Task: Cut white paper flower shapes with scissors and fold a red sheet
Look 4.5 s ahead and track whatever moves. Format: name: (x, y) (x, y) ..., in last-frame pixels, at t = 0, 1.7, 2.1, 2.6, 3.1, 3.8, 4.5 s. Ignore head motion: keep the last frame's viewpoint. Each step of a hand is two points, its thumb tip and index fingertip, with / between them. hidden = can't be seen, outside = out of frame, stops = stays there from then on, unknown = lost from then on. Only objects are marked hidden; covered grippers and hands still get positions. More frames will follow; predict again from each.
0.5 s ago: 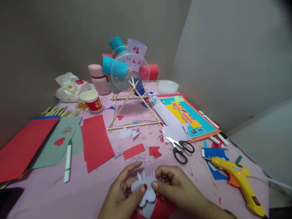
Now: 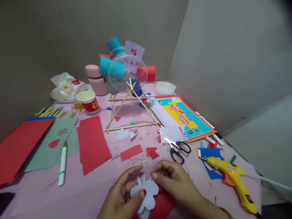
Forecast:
white paper butterfly cutout: (144, 193) (150, 162) (150, 162) (143, 176) (144, 183) (157, 191) (156, 197)
white paper butterfly cutout: (147, 192) (159, 164) (160, 181) (151, 177) (148, 179) (156, 191) (156, 197)
left hand: (148, 187)/(140, 169) outside/(138, 196) outside/(141, 196) (137, 182)/(136, 171) (139, 178)/(141, 185) unknown
right hand: (151, 175)/(152, 178) (161, 164)/(161, 165) (163, 179)/(156, 168) (157, 182)/(151, 173) (154, 178)/(154, 178) (161, 194)/(156, 180) (163, 185)/(160, 179)

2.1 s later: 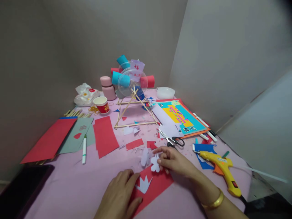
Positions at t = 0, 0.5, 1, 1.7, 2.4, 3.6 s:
white paper butterfly cutout: (145, 157) (142, 160) (143, 162) (153, 171) (153, 177) (153, 177)
white paper butterfly cutout: (156, 163) (149, 160) (145, 160) (153, 171) (153, 177) (153, 177)
left hand: (137, 195)/(141, 176) (138, 164)/(138, 157) (139, 159)/(141, 165) unknown
right hand: (157, 161)/(153, 155) (153, 164)/(149, 158) (151, 159)/(151, 160) (156, 174)/(153, 164) (158, 168)/(157, 165) (156, 159)/(155, 165)

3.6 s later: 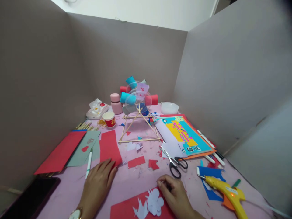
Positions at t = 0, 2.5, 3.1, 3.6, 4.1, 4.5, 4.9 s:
colored paper stack with printed cover: (184, 135) (184, 135) (184, 135) (184, 135) (180, 130) (183, 129) (180, 118)
left hand: (116, 168)/(114, 162) (69, 155)/(63, 154) unknown

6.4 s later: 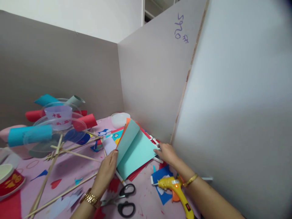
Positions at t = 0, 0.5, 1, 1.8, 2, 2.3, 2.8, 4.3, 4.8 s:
large creased red paper sheet: (142, 131) (142, 131) (142, 131) (133, 137) (135, 137) (137, 137) (143, 122) hidden hidden
colored paper stack with printed cover: (127, 140) (133, 146) (121, 136) (113, 136) (112, 137) (110, 135) (120, 137) (134, 164) (134, 164)
small pale lavender paper piece: (112, 183) (112, 183) hidden hidden hidden hidden hidden (113, 181) (116, 176)
left hand: (117, 150)/(121, 153) (135, 167)/(133, 158) (118, 155)/(120, 158) (111, 152)/(113, 156) (110, 152)/(113, 154) (108, 153)/(111, 156) (119, 164)/(123, 152) unknown
right hand: (155, 149)/(157, 148) (150, 146)/(151, 145) (152, 126)/(149, 129) (123, 157)/(124, 152) unknown

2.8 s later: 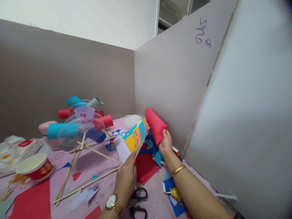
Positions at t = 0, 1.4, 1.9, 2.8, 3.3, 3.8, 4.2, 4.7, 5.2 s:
large creased red paper sheet: (156, 125) hidden hidden outside (130, 173) (129, 177) (128, 180) (130, 178) (127, 181)
colored paper stack with printed cover: (135, 137) (137, 178) stops
small pale lavender paper piece: hidden (129, 179) (130, 175) (126, 170) hidden hidden hidden hidden hidden
right hand: (162, 127)/(160, 126) (149, 175)/(149, 169) (138, 164)/(139, 164) (117, 206)/(122, 188) (152, 184)/(152, 175) unknown

